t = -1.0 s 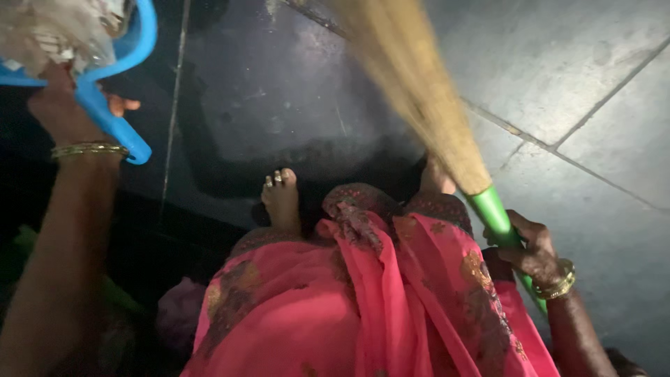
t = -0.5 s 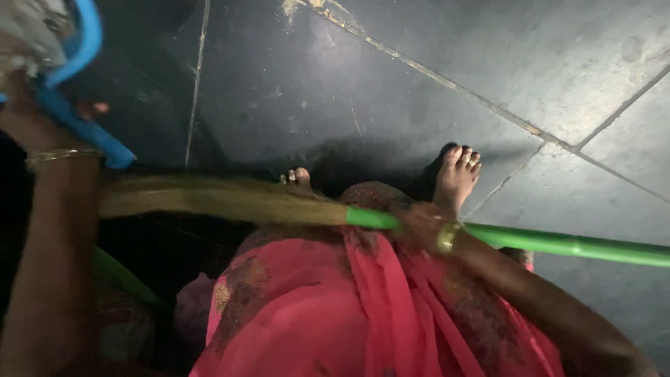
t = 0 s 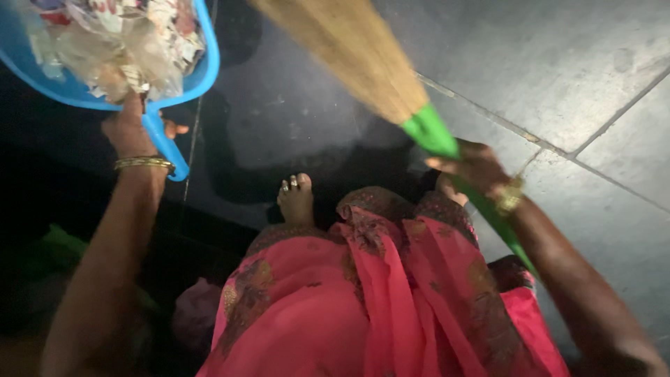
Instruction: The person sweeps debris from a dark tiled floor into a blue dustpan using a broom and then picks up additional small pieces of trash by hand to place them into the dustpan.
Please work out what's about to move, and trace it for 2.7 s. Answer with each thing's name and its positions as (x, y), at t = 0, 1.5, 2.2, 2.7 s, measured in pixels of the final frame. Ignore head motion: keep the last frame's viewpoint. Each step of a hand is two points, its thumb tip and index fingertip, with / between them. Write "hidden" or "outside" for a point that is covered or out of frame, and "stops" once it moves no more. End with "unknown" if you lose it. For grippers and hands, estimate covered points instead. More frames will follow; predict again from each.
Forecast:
grass broom with green handle: (398, 99) (436, 170) (364, 149) (273, 31)
blue dustpan filled with trash: (115, 50) (126, 37) (76, 28) (136, 39)
left hand: (131, 82)/(157, 98) (133, 79)/(156, 94) (50, 47)/(88, 49) (147, 73)/(168, 89)
right hand: (431, 164)/(434, 155) (479, 213)/(499, 203) (415, 203)/(455, 197) (311, 87)/(339, 89)

